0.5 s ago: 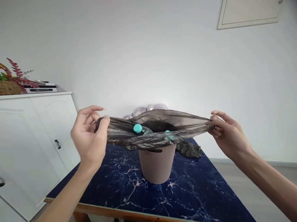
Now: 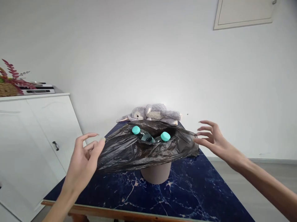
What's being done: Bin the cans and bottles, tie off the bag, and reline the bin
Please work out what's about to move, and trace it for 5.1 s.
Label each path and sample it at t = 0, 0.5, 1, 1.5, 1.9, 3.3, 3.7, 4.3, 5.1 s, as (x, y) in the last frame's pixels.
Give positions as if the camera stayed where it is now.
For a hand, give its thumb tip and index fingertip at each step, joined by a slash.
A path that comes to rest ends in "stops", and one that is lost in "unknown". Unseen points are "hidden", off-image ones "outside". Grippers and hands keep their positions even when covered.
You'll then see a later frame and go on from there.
black trash bag with bottles and cans: (148, 145) (149, 140) (153, 147) (149, 148) (156, 134) (149, 84) (108, 104) (94, 167) (104, 179)
left hand: (104, 139)/(100, 136) (125, 124)/(120, 125) (102, 183)/(100, 191) unknown
right hand: (193, 136)/(199, 124) (180, 120)/(183, 124) (211, 134)/(209, 137) (187, 152)/(186, 130) (189, 118)/(177, 119) (182, 21)/(169, 24) outside/(145, 7) (116, 116)/(122, 116) (98, 154)/(119, 110)

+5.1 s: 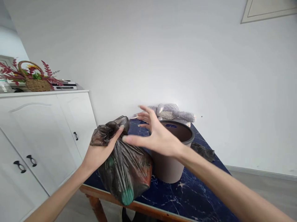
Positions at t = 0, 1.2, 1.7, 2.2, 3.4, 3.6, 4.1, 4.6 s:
black trash bag with bottles and cans: (124, 166) (123, 182) (122, 182) (122, 183) (133, 185) (135, 185) (136, 188) (131, 187)
left hand: (124, 129)/(124, 126) (128, 148)/(126, 145) (122, 140)/(122, 142) (122, 150)/(124, 154) (125, 170)/(122, 172) (125, 169)/(121, 178) (122, 164)/(120, 176) (120, 147)/(127, 151)
right hand: (124, 143)/(139, 105) (121, 150)/(121, 156) (134, 146)/(131, 152) unknown

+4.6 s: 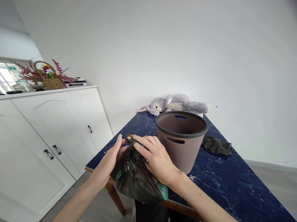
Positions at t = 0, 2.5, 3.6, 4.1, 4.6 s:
black trash bag with bottles and cans: (138, 176) (242, 163) (234, 165) stops
empty black bin liner: (217, 146) (217, 146) (217, 146) (217, 146) (219, 129)
left hand: (124, 137)/(132, 142) (124, 164)/(128, 168) (138, 168)/(140, 171) stops
right hand: (146, 151)/(131, 147) (259, 153)/(253, 150) (238, 136)/(235, 138) unknown

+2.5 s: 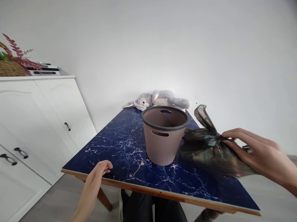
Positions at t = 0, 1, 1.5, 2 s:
black trash bag with bottles and cans: (213, 151) (207, 154) stops
empty black bin liner: (195, 138) (195, 138) (195, 138) (197, 123)
left hand: (107, 163)/(112, 167) (123, 166)/(126, 169) stops
right hand: (225, 142)/(222, 140) (211, 129)/(209, 131) unknown

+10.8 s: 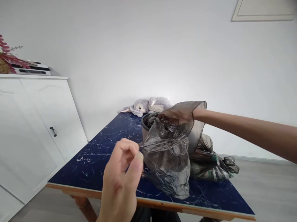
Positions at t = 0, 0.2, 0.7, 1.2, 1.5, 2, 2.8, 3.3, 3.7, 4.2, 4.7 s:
empty black bin liner: (172, 145) (171, 144) (166, 136) (161, 131) (164, 129) (160, 126) (184, 115) (189, 115) stops
mauve plastic waste bin: (148, 133) (148, 133) (148, 133) (148, 133) (148, 133) (163, 145) (182, 128) (185, 128) stops
left hand: (136, 150)/(138, 161) (167, 151)/(157, 127) (145, 104)/(142, 109) (143, 127)/(139, 130) (143, 129)/(135, 116) (145, 148)/(133, 133) (139, 148)/(136, 144) (143, 160)/(140, 150) (144, 163)/(142, 152) stops
right hand: (162, 116)/(161, 115) (172, 116)/(165, 115) (176, 100)/(172, 101) (171, 113)/(168, 120) (181, 122)/(176, 108) (167, 136)/(170, 126) (186, 120)/(190, 115) (166, 167)/(163, 169) (166, 170)/(164, 173) stops

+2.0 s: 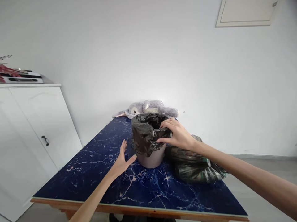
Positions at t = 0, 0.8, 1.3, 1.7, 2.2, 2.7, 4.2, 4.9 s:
empty black bin liner: (150, 131) (175, 118) (178, 119) stops
mauve plastic waste bin: (150, 152) (174, 131) stops
left hand: (136, 154)/(125, 139) (131, 154)/(129, 150) (137, 167)/(133, 156) (136, 170)/(135, 158) stops
right hand: (157, 141)/(160, 130) (177, 123)/(182, 118) (157, 173)/(155, 176) (157, 176)/(155, 179) stops

